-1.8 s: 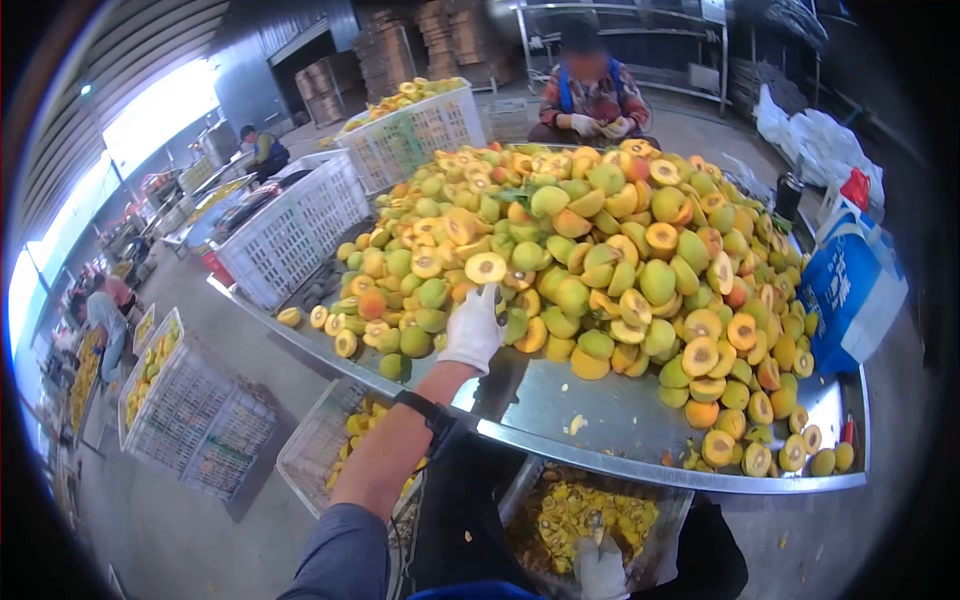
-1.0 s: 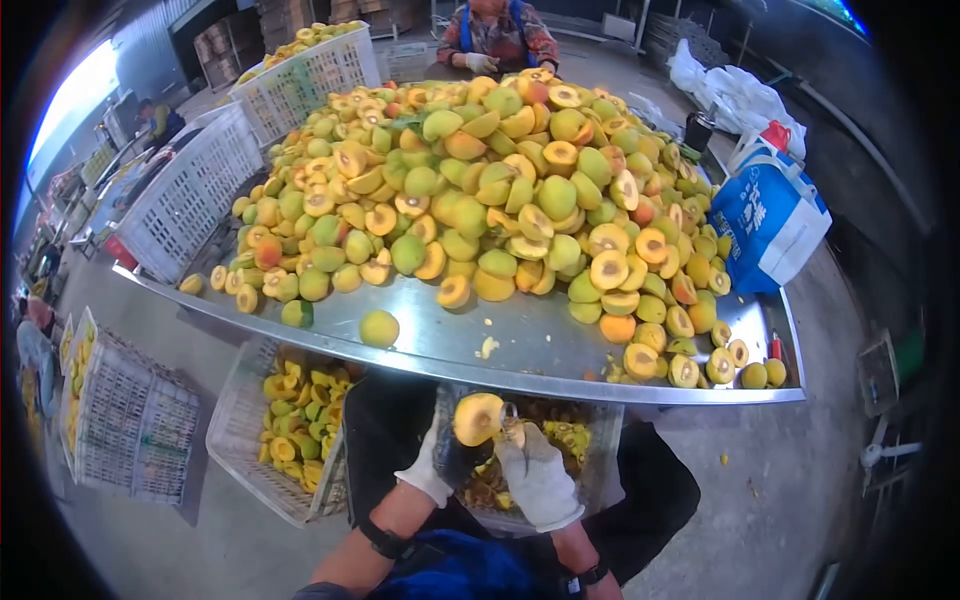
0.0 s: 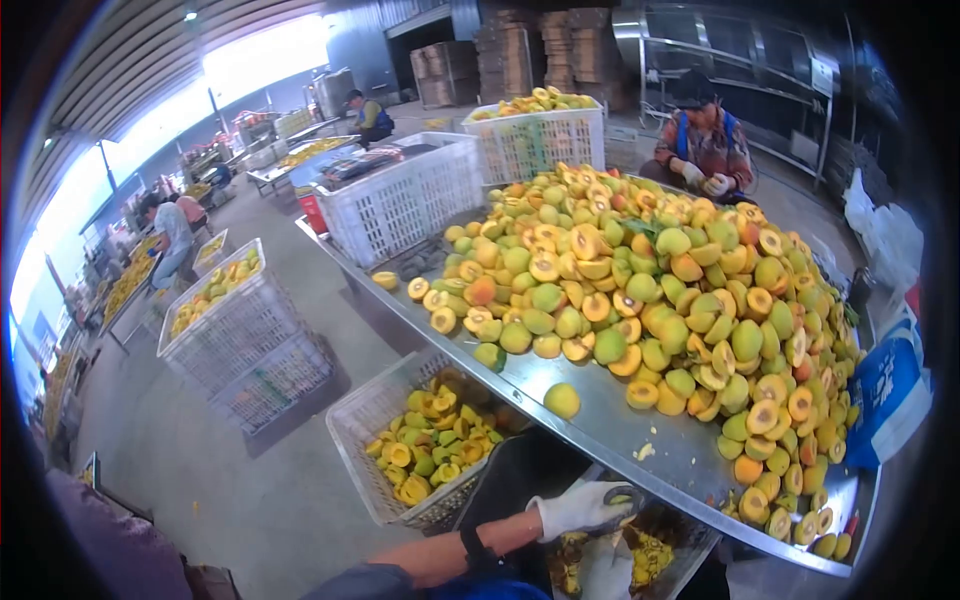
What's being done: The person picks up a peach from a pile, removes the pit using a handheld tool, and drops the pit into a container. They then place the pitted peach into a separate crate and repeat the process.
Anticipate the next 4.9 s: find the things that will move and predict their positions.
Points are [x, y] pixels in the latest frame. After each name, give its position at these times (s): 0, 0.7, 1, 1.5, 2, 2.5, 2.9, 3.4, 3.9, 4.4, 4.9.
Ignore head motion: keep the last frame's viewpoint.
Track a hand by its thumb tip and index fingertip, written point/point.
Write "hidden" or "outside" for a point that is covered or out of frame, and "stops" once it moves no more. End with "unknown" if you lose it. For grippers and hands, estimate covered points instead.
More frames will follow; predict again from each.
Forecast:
metal pitting tool: [618, 523] [620, 529] [620, 531] [651, 555] [657, 549] [649, 544] [642, 539] [633, 532] [609, 527] stops
yellow-green peach half: [618, 496] [626, 528] [626, 525] [547, 449] hidden hidden hidden hidden hidden hidden hidden
yellow-green peach half: [562, 400] [562, 400] [562, 400] [562, 400] [581, 383] [620, 513] [619, 523] [606, 510] [609, 519] [615, 515] [621, 520]
left hand: [625, 513]/[632, 495] [630, 526]/[644, 513] [618, 495]/[631, 496] [555, 459]/[557, 430] [592, 400]/[591, 371] [621, 510]/[634, 491] [619, 517]/[631, 503] [598, 490]/[613, 491] [607, 499]/[614, 488] [622, 515]/[630, 500] [630, 540]/[641, 523]
right hand: [598, 547]/[602, 532] [602, 550]/[588, 559] [606, 551]/[592, 560] [636, 564]/[622, 574] [632, 567]/[630, 563] [627, 560]/[621, 548] [612, 565]/[622, 546] [612, 554]/[617, 549] [601, 544]/[601, 545] [582, 548]/[581, 542] [601, 554]/[578, 561]

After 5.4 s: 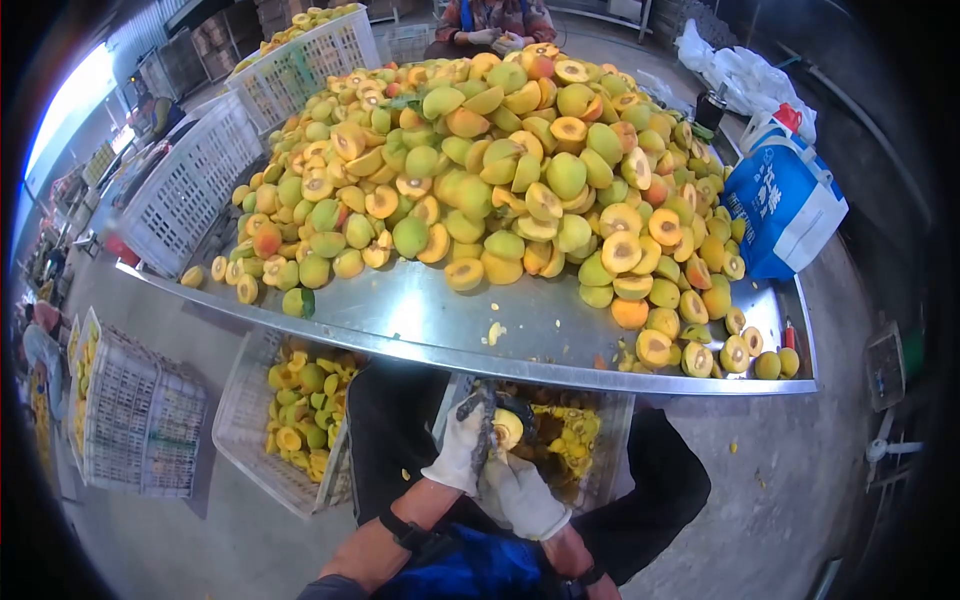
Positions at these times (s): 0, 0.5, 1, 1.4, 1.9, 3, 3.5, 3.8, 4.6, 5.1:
metal pitting tool: [497, 441] [498, 449] [505, 453] [519, 462] [545, 436] [512, 409] [506, 420] [507, 428] hidden hidden
yellow-green peach half: [507, 429] [513, 433] [517, 439] [522, 448] [365, 387] hidden hidden hidden hidden hidden
yellow peach half: [463, 273] [463, 273] [463, 273] [463, 273] [463, 273] [501, 392] [496, 409] [503, 412] [506, 419] [515, 437]
left hand: [481, 401]/[501, 403] [502, 411]/[516, 404] [499, 416]/[519, 412] [492, 404]/[524, 410] [371, 387]/[366, 360] [478, 375]/[498, 358] [480, 383]/[499, 376] [491, 403]/[496, 385] [520, 427]/[528, 404] [522, 415]/[522, 395]
right hand: [491, 477]/[486, 488] [497, 472]/[485, 488] [508, 470]/[499, 492] [522, 479]/[513, 504] [537, 453]/[531, 468] [505, 440]/[509, 432] [500, 446]/[501, 440] [501, 445]/[498, 439] [507, 472]/[486, 485] [498, 454]/[478, 471]

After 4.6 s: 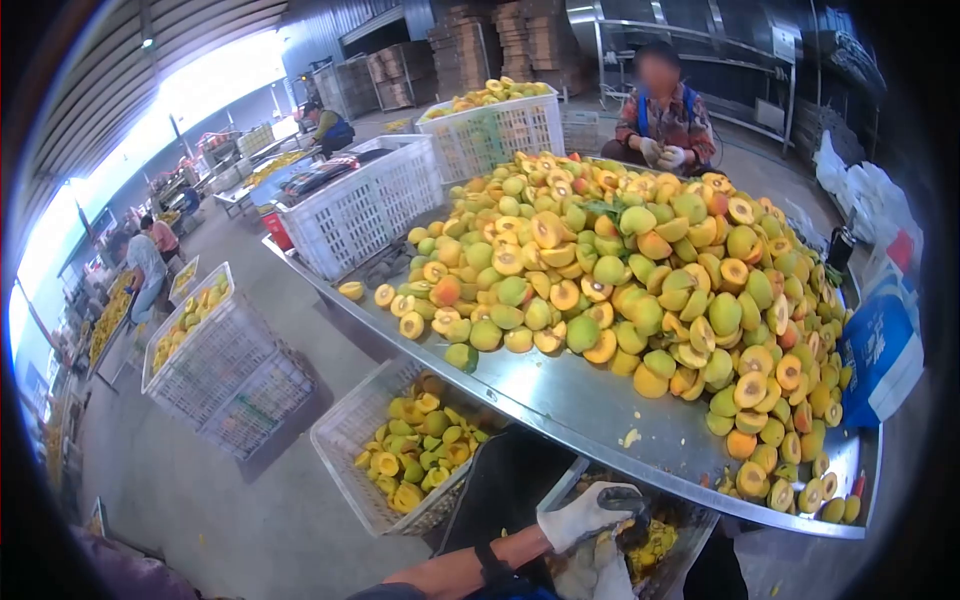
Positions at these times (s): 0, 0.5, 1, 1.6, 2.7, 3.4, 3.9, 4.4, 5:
metal pitting tool: hidden hidden hidden [622, 537] [639, 499] [632, 520] [600, 534] [618, 532] [600, 535]
yellow peach half: [619, 510] [625, 525] [631, 542] [511, 452] hidden hidden hidden hidden hidden
yellow-orange peach piece: [547, 340] [547, 340] [547, 340] [547, 340] [607, 477] [600, 509] [607, 515] [632, 517] [601, 504]
left hand: [632, 518]/[644, 501] [634, 510]/[640, 494] [643, 517]/[652, 527] [517, 458]/[522, 440] [591, 495]/[620, 460] [592, 491]/[607, 488] [603, 491]/[619, 499] [634, 514]/[640, 505] [595, 479]/[617, 484]
right hand: [607, 552]/[587, 558] [606, 536]/[583, 546] [627, 554]/[603, 580] [619, 555]/[609, 561] [640, 519]/[609, 528] [624, 530]/[619, 529] [595, 541]/[586, 539] [625, 541]/[599, 555] [594, 556]/[581, 559]

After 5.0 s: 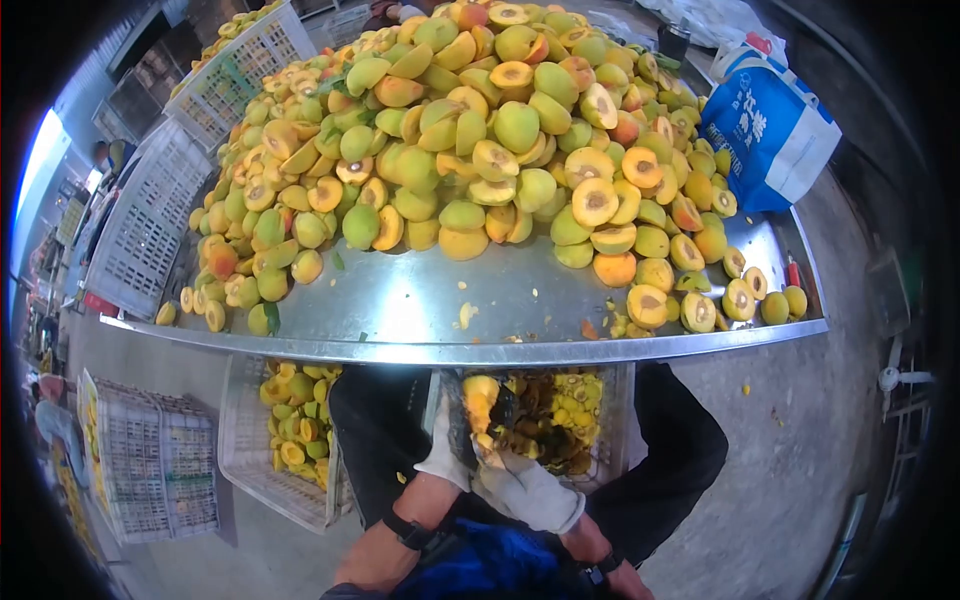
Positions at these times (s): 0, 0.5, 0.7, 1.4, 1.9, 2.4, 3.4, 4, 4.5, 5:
metal pitting tool: [486, 449] [514, 439] [508, 435] [554, 414] [533, 422] [540, 432] [484, 433] [478, 431] [512, 432] [486, 443]
yellow-orange peach piece: [480, 400] [486, 412] [491, 420] [481, 438] hidden hidden hidden hidden hidden hidden
yellow peach half: hidden hidden hidden hidden hidden [271, 293] [453, 416] [476, 418] [470, 412] [467, 433]
left hand: [451, 382]/[482, 373] [466, 396]/[480, 387] [477, 402]/[489, 395] [469, 421]/[477, 415] [264, 286]/[243, 256] [285, 294]/[264, 267] [422, 401]/[448, 382] [459, 404]/[474, 389] [474, 411]/[469, 386] [453, 418]/[464, 396]
right hand: [491, 477]/[482, 482] [516, 455]/[524, 440] [515, 453]/[525, 438] [552, 423]/[560, 416] [530, 432]/[536, 423] [532, 441]/[526, 442] [483, 458]/[491, 441] [475, 458]/[478, 451] [508, 457]/[501, 455] [478, 471]/[467, 474]

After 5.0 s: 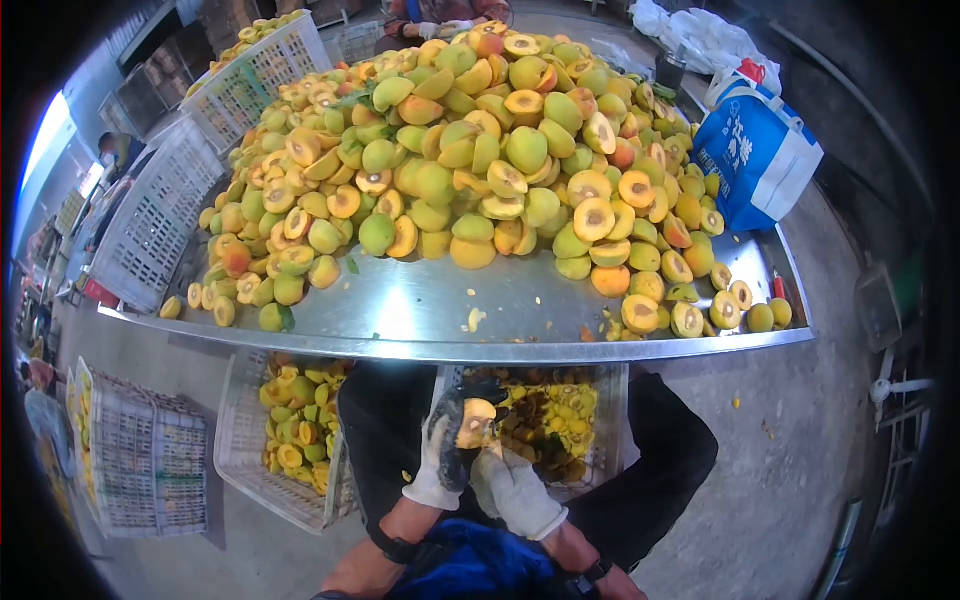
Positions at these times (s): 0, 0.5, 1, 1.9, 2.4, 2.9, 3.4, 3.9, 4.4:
metal pitting tool: [494, 435] [480, 447] hidden hidden [562, 457] [525, 442] [510, 428] [490, 397] [495, 407]
yellow peach half: [477, 423] [472, 438] [464, 456] [518, 497] [500, 415] hidden hidden hidden hidden
green peach half: [377, 234] [377, 234] [377, 234] [377, 234] [377, 234] [377, 234] [376, 304] [484, 383] [490, 390]
left hand: [465, 409]/[475, 389] [456, 425]/[468, 409] [462, 453]/[469, 424] [542, 516]/[556, 483] [443, 379]/[493, 378] [362, 262]/[343, 228] [353, 314]/[358, 273] [463, 386]/[481, 350] [493, 394]/[490, 360]
right hand: [486, 462]/[475, 466] [478, 469]/[469, 478] [462, 500]/[453, 512] [517, 545]/[500, 573] [551, 484]/[542, 483] [522, 455]/[522, 446] [504, 453]/[504, 450] [491, 433]/[491, 417] [491, 434]/[484, 434]

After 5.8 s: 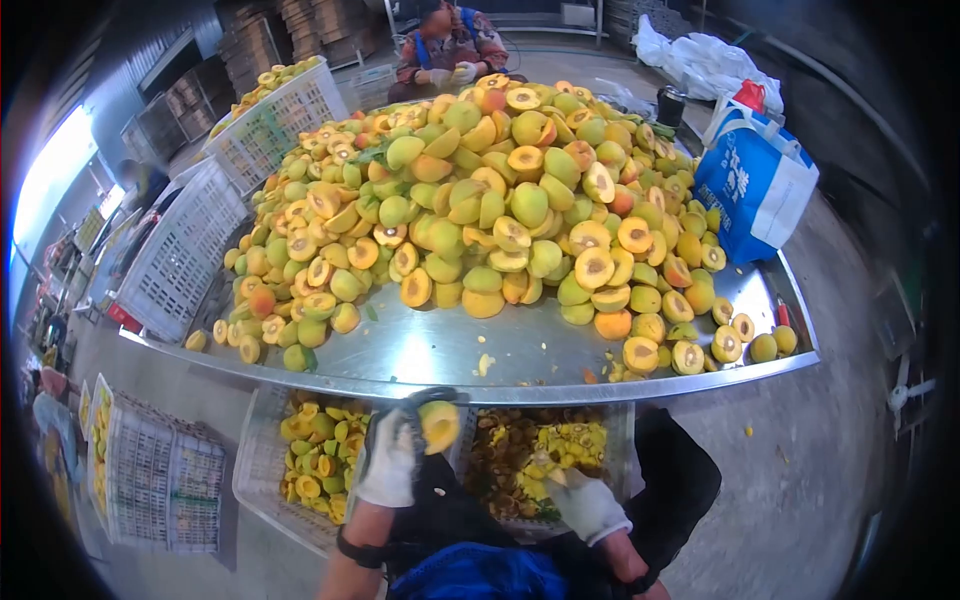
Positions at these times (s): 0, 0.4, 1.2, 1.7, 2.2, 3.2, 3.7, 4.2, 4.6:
metal pitting tool: [546, 466] [542, 480] [508, 419] [514, 425] [505, 458] [542, 473] [506, 425] [519, 438] [513, 446]
orange peach half: [415, 288] [415, 288] [506, 399] [513, 410] [520, 437] hidden hidden hidden hidden
small yellow-green peach half: hidden hidden [401, 306] [401, 306] [401, 306] [407, 297] [494, 408] [518, 422] [521, 425]
left hand: [403, 421]/[401, 406] [400, 307]/[383, 285] [485, 407]/[486, 374] [495, 408]/[510, 386] [500, 419]/[507, 405] [409, 313]/[400, 279] [463, 382]/[495, 376] [503, 407]/[511, 408] [515, 416]/[518, 400]
right hand: [552, 486]/[562, 482] [540, 491]/[546, 485] [500, 445]/[502, 432] [510, 451]/[510, 442] [507, 466]/[493, 493] [540, 481]/[540, 489] [511, 453]/[509, 444] [516, 461]/[518, 449] [507, 472]/[509, 465]

